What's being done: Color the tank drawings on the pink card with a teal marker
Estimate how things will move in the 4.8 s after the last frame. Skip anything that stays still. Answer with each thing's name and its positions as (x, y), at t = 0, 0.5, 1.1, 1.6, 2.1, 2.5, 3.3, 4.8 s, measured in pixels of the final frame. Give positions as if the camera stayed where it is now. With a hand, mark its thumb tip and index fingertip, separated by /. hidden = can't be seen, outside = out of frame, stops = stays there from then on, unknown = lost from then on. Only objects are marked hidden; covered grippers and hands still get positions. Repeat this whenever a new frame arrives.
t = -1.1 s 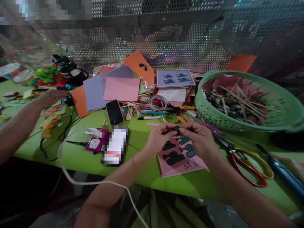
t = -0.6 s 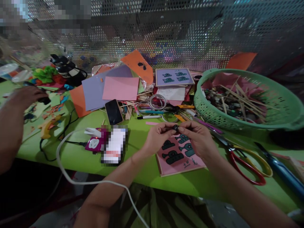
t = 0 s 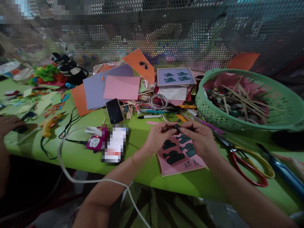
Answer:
right hand: (178, 128)/(180, 129) (178, 128)/(179, 129) (177, 129)/(179, 130) (179, 129)/(178, 130) (180, 129)/(177, 132) (179, 128)/(178, 129) (180, 127)/(178, 130) (177, 128)/(184, 136)

